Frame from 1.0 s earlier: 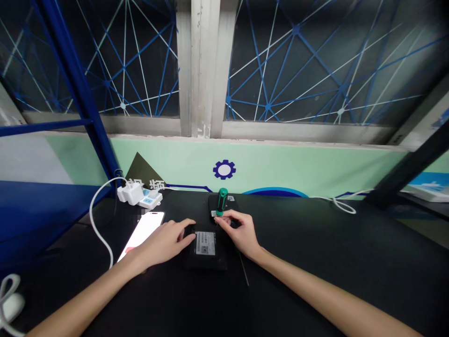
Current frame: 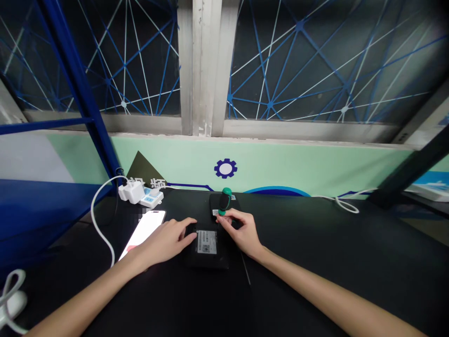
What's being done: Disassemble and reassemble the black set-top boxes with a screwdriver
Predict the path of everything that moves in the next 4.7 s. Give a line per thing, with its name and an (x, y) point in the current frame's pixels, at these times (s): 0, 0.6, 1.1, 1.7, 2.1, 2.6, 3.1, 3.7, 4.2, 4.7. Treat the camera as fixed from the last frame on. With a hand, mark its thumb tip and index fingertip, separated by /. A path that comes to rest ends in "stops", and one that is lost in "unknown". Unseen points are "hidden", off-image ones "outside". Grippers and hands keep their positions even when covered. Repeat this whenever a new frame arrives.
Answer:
green and black screwdriver: (222, 209) (222, 209) (223, 209) (222, 209) (225, 207) (227, 205) (232, 204) (235, 203) stops
left hand: (195, 233)/(198, 223) (195, 234)/(197, 223) (195, 234)/(197, 223) (195, 234)/(198, 223) (195, 233)/(197, 223) (195, 233)/(197, 224) (195, 234)/(197, 224) (197, 233)/(197, 225) (189, 235)/(179, 239) (187, 239)/(173, 245)
right hand: (218, 217)/(218, 221) (217, 218)/(222, 223) (219, 219)/(217, 221) (217, 218)/(220, 222) (219, 216)/(221, 219) (220, 215)/(222, 218) (224, 213)/(229, 219) (227, 209)/(225, 205) stops

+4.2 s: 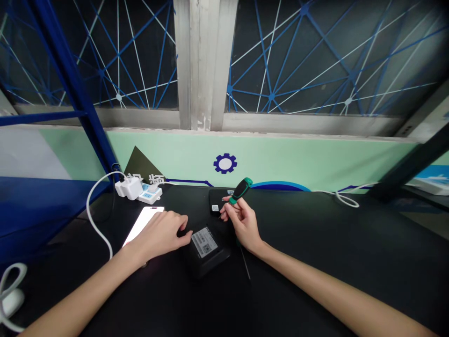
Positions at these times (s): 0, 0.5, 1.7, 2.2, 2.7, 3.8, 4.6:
black set-top box with large barcode label: (206, 248) (202, 240) stops
green and black screwdriver: (234, 198) (235, 198) (227, 205) stops
left hand: (188, 231)/(178, 235) (186, 234)/(171, 241) (192, 225)/(192, 217) stops
right hand: (226, 205)/(224, 201) (227, 204)/(224, 201) (220, 213)/(218, 212) (220, 214)/(217, 211) (219, 214)/(217, 211) (216, 217)/(223, 225) (216, 217)/(217, 219)

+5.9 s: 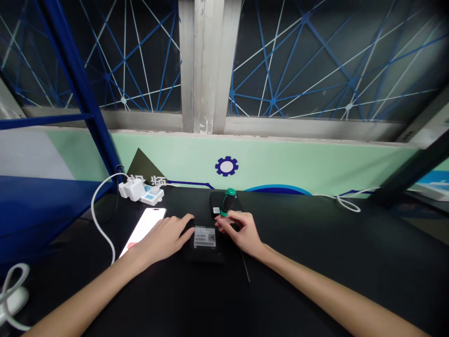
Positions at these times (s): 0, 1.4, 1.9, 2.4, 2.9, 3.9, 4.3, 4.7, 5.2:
right hand: (217, 220)/(217, 225) (215, 221)/(226, 227) (215, 221)/(226, 228) (215, 221)/(226, 227) (216, 221)/(226, 229) (215, 221)/(225, 228) (215, 221)/(226, 229) (213, 221)/(226, 226) (218, 221)/(219, 228)

